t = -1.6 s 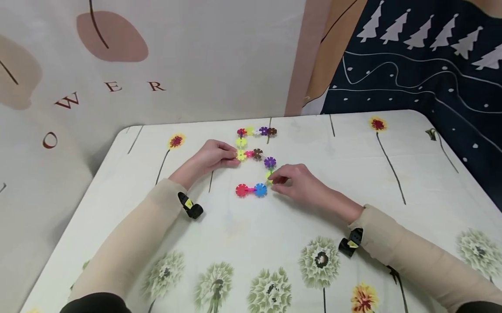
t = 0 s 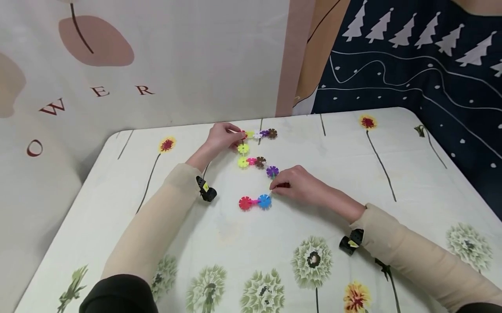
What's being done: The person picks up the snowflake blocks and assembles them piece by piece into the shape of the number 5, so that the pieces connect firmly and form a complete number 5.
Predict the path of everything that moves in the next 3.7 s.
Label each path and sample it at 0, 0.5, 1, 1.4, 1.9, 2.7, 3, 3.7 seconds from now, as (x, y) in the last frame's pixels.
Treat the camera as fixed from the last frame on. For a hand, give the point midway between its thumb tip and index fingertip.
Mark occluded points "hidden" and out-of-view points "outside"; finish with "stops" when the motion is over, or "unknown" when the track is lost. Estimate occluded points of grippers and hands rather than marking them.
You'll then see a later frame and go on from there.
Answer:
left hand: (236, 135) (237, 135) (234, 135) (234, 135) (234, 133) (232, 133) (232, 133) (219, 131)
right hand: (265, 193) (263, 193) (264, 190) (263, 191) (249, 197) (248, 198) (246, 198) (251, 190)

